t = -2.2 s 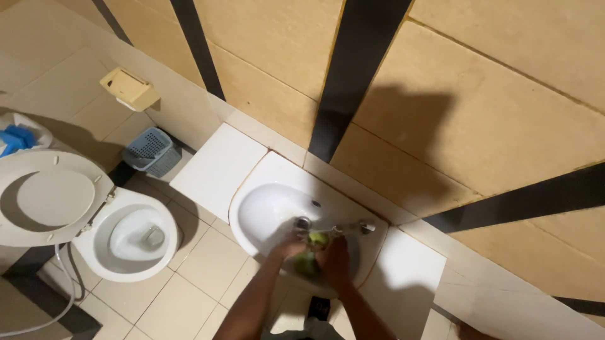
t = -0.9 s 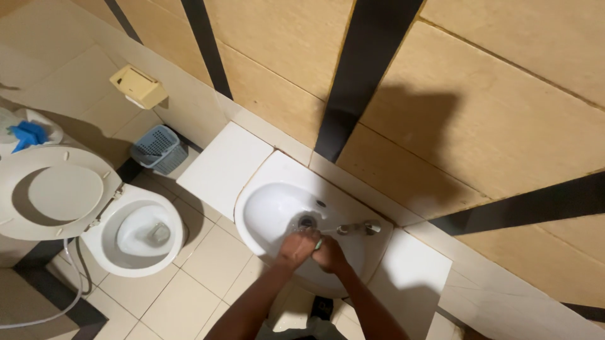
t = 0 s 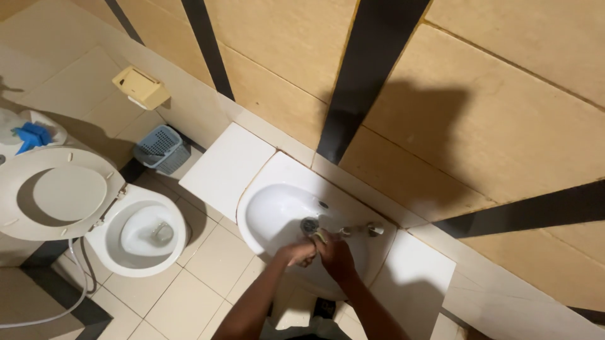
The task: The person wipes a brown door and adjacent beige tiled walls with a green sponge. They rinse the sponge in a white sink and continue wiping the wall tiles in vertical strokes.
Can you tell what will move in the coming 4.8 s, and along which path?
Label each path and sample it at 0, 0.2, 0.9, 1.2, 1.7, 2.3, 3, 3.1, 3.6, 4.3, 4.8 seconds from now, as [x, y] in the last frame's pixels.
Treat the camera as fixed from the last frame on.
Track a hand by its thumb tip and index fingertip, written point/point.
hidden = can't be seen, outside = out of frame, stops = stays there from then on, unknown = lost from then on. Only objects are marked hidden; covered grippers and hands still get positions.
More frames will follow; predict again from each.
green sponge: [319, 235] [319, 238] [319, 244] [318, 243] [317, 242] [315, 241] [306, 211] [304, 216] [304, 216] [304, 216] [315, 234]
chrome faucet handle: [369, 229] [369, 229] [369, 229] [369, 229] [369, 229] [369, 229] [369, 229] [369, 229] [365, 222] [362, 217] [368, 224]
left hand: [322, 253]/[319, 253] [318, 250]/[308, 221] [312, 241]/[312, 240] [321, 254]/[321, 259] [317, 251]/[322, 262] [300, 246]/[304, 222] [337, 231]/[336, 217] [341, 229]/[339, 212] [347, 226]/[348, 207] [339, 223]/[343, 206] [302, 247]/[310, 215]
right hand: [319, 244]/[315, 235] [322, 247]/[323, 240] [311, 239]/[313, 228] [316, 239]/[317, 233] [317, 244]/[318, 236] [310, 251]/[317, 231] [330, 237]/[333, 230] [337, 232]/[341, 224] [348, 230]/[352, 217] [336, 249]/[332, 232] [322, 244]/[329, 226]

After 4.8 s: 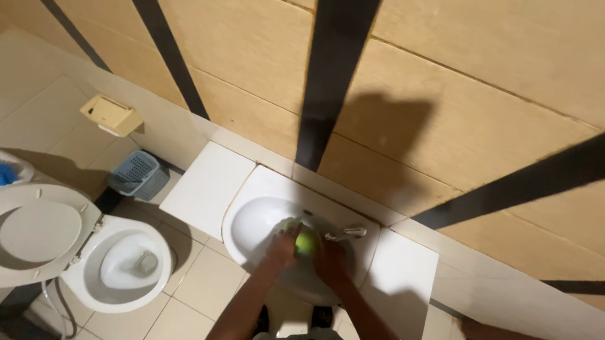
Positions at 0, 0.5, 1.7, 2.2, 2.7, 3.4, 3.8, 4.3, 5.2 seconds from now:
green sponge: [305, 243] [303, 259] [307, 266] [309, 262] [310, 268] [309, 266] [309, 262] [311, 257] [307, 263]
left hand: [293, 257]/[300, 224] [287, 260]/[291, 246] [304, 269]/[300, 266] [298, 265]/[306, 242] [302, 270]/[304, 261] [305, 267]/[300, 266] [304, 267]/[302, 248] [300, 248]/[301, 247] [297, 270]/[297, 244]
right hand: [313, 253]/[319, 234] [301, 273]/[311, 252] [304, 274]/[308, 273] [310, 269]/[314, 251] [307, 271]/[310, 262] [294, 282]/[305, 276] [316, 267]/[316, 252] [320, 259]/[317, 248] [314, 264]/[317, 247]

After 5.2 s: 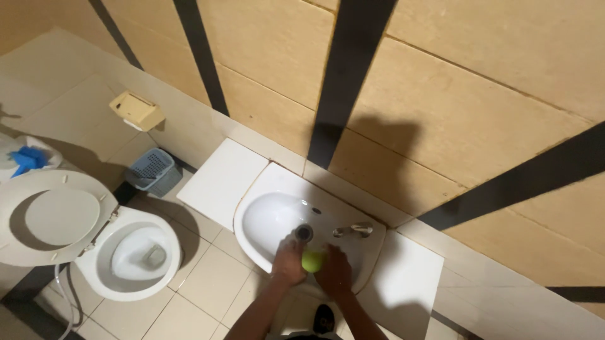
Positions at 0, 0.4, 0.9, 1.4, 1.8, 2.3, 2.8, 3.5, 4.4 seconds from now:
green sponge: [313, 260] [313, 256] [316, 263] [311, 253] [300, 254] [290, 258] [299, 266] [351, 321] outside
left hand: [303, 268]/[303, 242] [306, 265]/[306, 244] [305, 246]/[306, 232] [304, 253]/[304, 236] [305, 260]/[294, 243] [281, 266]/[282, 244] [284, 276]/[284, 252] outside/[335, 331] outside
right hand: [320, 262]/[324, 245] [319, 270]/[322, 242] [320, 256]/[324, 251] [313, 264]/[320, 243] [306, 269]/[304, 267] [296, 269]/[296, 251] [307, 284]/[311, 254] [360, 316]/[357, 298] outside/[392, 330]

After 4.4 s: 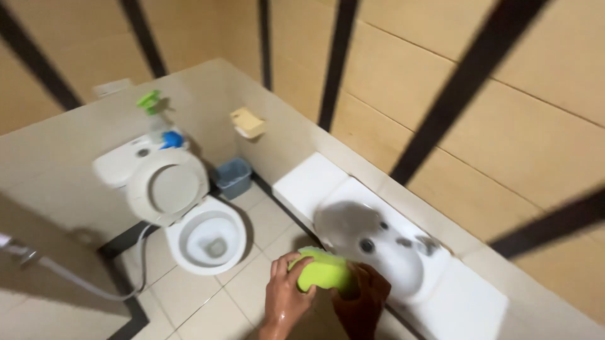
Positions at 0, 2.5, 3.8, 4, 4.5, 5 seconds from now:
green sponge: [323, 272] outside outside outside outside outside
left hand: [313, 287]/[310, 259] outside outside outside outside outside
right hand: [333, 290]/[351, 265] outside outside outside outside outside

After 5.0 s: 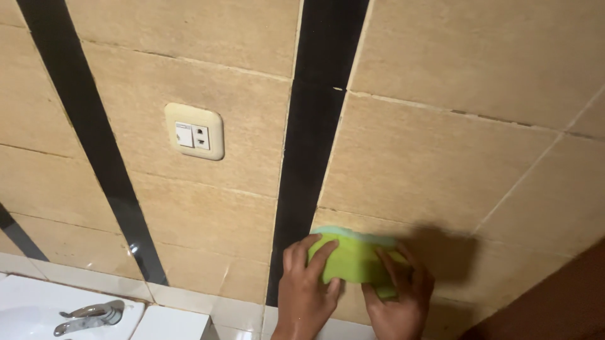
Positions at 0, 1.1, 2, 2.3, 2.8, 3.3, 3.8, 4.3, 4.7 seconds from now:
green sponge: [354, 257] [344, 274] [345, 282] [344, 287] [376, 279] [387, 274] [392, 271] [397, 270] [401, 246]
left hand: [338, 283]/[336, 243] [327, 290]/[325, 259] [328, 300]/[328, 270] [328, 299]/[327, 274] [357, 299]/[357, 267] [369, 295]/[369, 261] [373, 292]/[373, 259] [377, 286]/[375, 255] [376, 264]/[382, 232]
right hand: [364, 280]/[379, 251] [358, 289]/[364, 264] [356, 299]/[362, 274] [358, 301]/[359, 276] [388, 290]/[395, 272] [398, 284]/[408, 267] [402, 284]/[413, 263] [410, 280]/[420, 255] [413, 258]/[429, 237]

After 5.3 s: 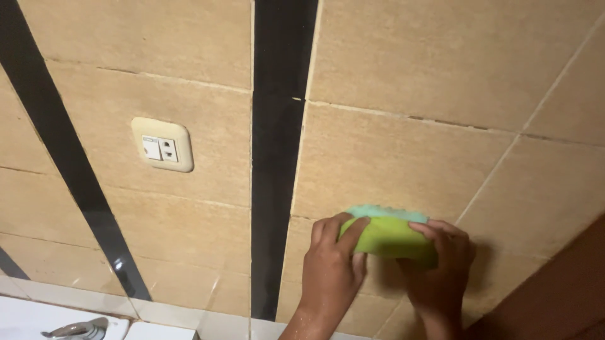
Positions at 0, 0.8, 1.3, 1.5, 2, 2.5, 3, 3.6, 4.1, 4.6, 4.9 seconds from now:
green sponge: [389, 235] [402, 211] [429, 178] [421, 174] [419, 165] [440, 152] [432, 164] [422, 158] [420, 161] [410, 151] [401, 169]
left hand: [360, 255]/[365, 218] [367, 234]/[373, 195] [386, 200]/[393, 156] [369, 198]/[389, 152] [374, 189]/[388, 141] [401, 188]/[405, 135] [388, 184]/[407, 134] [380, 182]/[395, 132] [376, 182]/[390, 133] [365, 181]/[377, 124] [360, 195]/[369, 148]
right hand: [391, 247]/[413, 225] [411, 233]/[426, 201] [442, 206]/[457, 165] [436, 204]/[447, 163] [431, 197]/[449, 153] [456, 185]/[473, 138] [454, 192]/[471, 145] [435, 188]/[441, 142] [427, 195]/[436, 146] [427, 189]/[438, 140] [417, 201]/[420, 155]

